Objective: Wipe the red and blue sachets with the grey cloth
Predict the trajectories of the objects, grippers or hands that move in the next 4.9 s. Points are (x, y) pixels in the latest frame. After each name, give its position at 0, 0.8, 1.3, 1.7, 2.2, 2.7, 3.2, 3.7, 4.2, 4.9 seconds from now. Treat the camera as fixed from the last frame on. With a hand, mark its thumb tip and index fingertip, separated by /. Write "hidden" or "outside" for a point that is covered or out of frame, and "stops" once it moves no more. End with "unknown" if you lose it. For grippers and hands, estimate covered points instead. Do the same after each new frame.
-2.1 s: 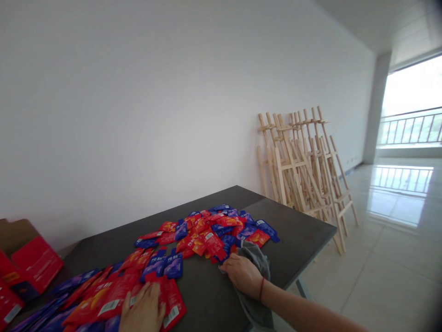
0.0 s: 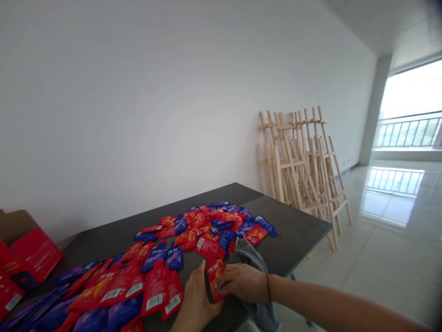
grey cloth: (254, 277) (248, 278) (248, 280) (252, 282) (248, 284) (261, 277) (253, 280) (258, 276) (256, 281) (245, 286)
red sachet: (216, 279) (218, 284) (219, 285) (219, 287) (219, 289) (219, 282) (220, 284) (224, 285) (203, 274) (208, 286)
left hand: (216, 300)/(207, 261) (220, 304)/(206, 257) (221, 308)/(204, 256) (221, 308)/(205, 259) (220, 307)/(205, 259) (221, 307)/(209, 259) (221, 307)/(208, 261) (229, 307)/(224, 271) (205, 280)/(211, 258) (201, 284)/(202, 273)
right hand: (226, 293)/(218, 298) (218, 267)/(215, 271) (217, 268)/(215, 269) (218, 290)/(214, 291) (214, 283)/(212, 283) (235, 297)/(227, 299) (220, 269)/(218, 269) (232, 268)/(226, 270) (235, 273)/(225, 266) (221, 267)/(214, 263)

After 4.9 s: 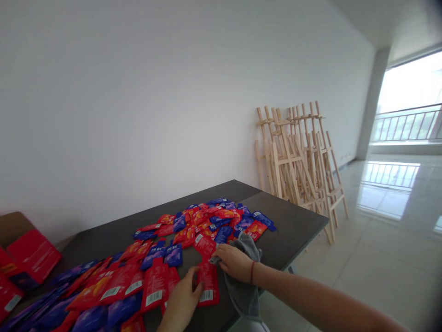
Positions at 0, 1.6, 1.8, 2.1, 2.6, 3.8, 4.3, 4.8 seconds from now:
grey cloth: (244, 281) (236, 286) (234, 293) (246, 285) (250, 284) (241, 274) (237, 273) (237, 274)
red sachet: (207, 282) (206, 286) (202, 283) (206, 278) (208, 276) (213, 277) (153, 263) (104, 283)
left hand: (200, 280)/(201, 269) (210, 301)/(196, 262) (207, 302)/(197, 261) (209, 301)/(196, 262) (212, 296)/(204, 264) (213, 304)/(218, 278) (147, 276)/(165, 254) (149, 266)/(153, 258)
right hand: (220, 263)/(213, 259) (207, 275)/(205, 277) (205, 299)/(205, 303) (219, 288)/(213, 297) (223, 288)/(213, 299) (213, 258)/(211, 259) stops

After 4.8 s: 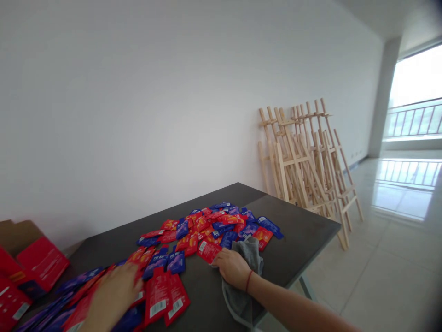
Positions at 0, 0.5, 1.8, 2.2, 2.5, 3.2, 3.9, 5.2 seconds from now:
grey cloth: (242, 286) (255, 277) (240, 293) (237, 291) (245, 293) (247, 292) (233, 289) (233, 288)
red sachet: (104, 295) (85, 312) stops
red sachet: (209, 251) (212, 262) (209, 287) (209, 290) (209, 285) (208, 282) (204, 287) (210, 293)
left hand: (150, 277)/(155, 267) (203, 275)/(207, 252) (199, 317)/(216, 303) (203, 316)/(217, 303) (204, 313)/(213, 311) (202, 312)/(210, 310) (201, 312)/(211, 305) (198, 312)/(209, 312)
right hand: (218, 268)/(213, 269) (233, 284)/(222, 277) (211, 280)/(211, 280) (207, 279)/(204, 279) (212, 304)/(207, 304) (222, 305)/(211, 308) (208, 272)/(208, 272) (208, 279)/(206, 277)

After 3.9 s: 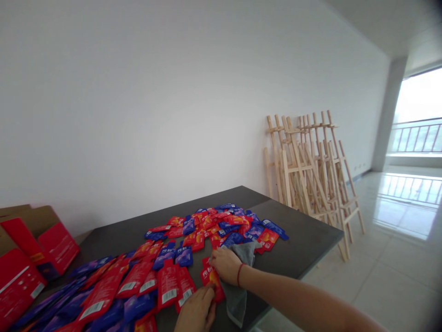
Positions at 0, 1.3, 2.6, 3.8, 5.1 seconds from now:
grey cloth: (238, 286) (238, 284) (258, 289) (251, 300) (256, 279)
red sachet: (211, 280) (217, 287) (222, 285) (218, 282) (118, 275)
left hand: (208, 303)/(218, 298) (205, 303)/(216, 304) (207, 303)/(216, 299) (208, 306)/(213, 304) (163, 264)/(162, 268)
right hand: (214, 268)/(214, 268) (214, 274)/(212, 273) (238, 310)/(224, 307) (224, 319)/(213, 312) (231, 279)/(225, 273)

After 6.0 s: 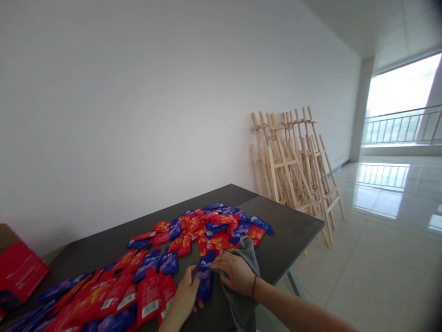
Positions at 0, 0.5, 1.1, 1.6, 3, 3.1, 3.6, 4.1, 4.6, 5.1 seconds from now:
grey cloth: (243, 288) (238, 287) (243, 283) (226, 280) (243, 289) (246, 283) (234, 282) (245, 280) (238, 282) (251, 284)
left hand: (196, 273)/(199, 267) (207, 307)/(217, 296) (207, 305)/(216, 304) (206, 309)/(216, 308) (206, 303)/(206, 263) (208, 301)/(207, 264) (211, 300)/(202, 260) stops
right hand: (220, 276)/(209, 271) (216, 275)/(206, 274) (216, 289)/(206, 292) (203, 269)/(197, 267) (218, 306)/(207, 306) (223, 302)/(210, 301) (211, 268)/(207, 268) (220, 291)/(212, 290) (215, 264)/(213, 264) (226, 296)/(216, 293)

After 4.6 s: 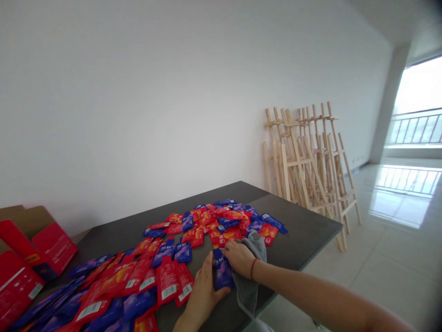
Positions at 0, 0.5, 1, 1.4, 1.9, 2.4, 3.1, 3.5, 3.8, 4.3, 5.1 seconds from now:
grey cloth: (249, 277) (263, 280) (251, 282) (262, 279) (259, 280) (252, 283) (256, 284) (262, 285) (263, 282) (248, 284) (263, 285)
blue sachet: (222, 271) (221, 270) (218, 264) (227, 275) (212, 252) (220, 282) (218, 294) (225, 283) (224, 280) (222, 283) (222, 278)
left hand: (223, 291)/(213, 254) (221, 290)/(215, 254) (219, 290)/(213, 254) (227, 292)/(222, 259) (207, 258)/(209, 248) (215, 303)/(213, 310) (216, 294)/(214, 269) (227, 295)/(219, 272) (225, 291)/(218, 268) (224, 292)/(218, 268) (225, 304)/(218, 267)
right hand: (226, 257)/(224, 257) (238, 288)/(228, 284) (222, 291)/(219, 289) (239, 271)/(230, 266) (236, 271)/(227, 264) (227, 268)/(216, 264) (230, 296)/(218, 291) (237, 281)/(225, 278) (235, 289)/(223, 282) (221, 272)/(217, 270) (235, 297)/(228, 299)

